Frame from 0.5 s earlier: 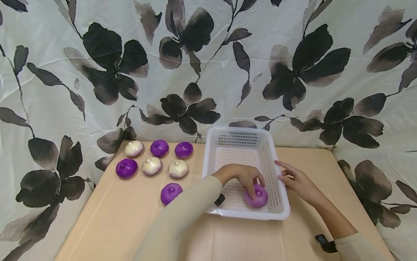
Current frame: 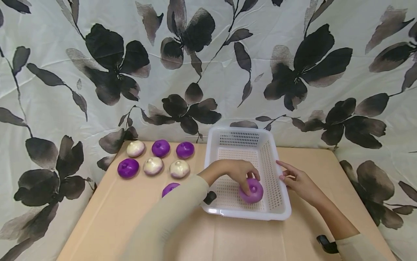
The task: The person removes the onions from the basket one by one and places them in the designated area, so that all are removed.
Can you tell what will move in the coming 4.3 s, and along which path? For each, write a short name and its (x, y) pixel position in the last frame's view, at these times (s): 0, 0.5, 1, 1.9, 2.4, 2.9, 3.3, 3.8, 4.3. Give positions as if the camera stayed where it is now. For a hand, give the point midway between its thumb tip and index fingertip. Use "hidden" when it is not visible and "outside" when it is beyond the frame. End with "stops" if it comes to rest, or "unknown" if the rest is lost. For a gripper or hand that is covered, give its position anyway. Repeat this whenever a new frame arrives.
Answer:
light purple onion: (251, 191) (234, 177) (207, 166) (148, 172) (141, 185) (145, 190) (146, 190) (149, 190) hidden
left hand: (254, 190) (237, 176) (207, 164) (145, 171) (138, 182) (141, 188) stops

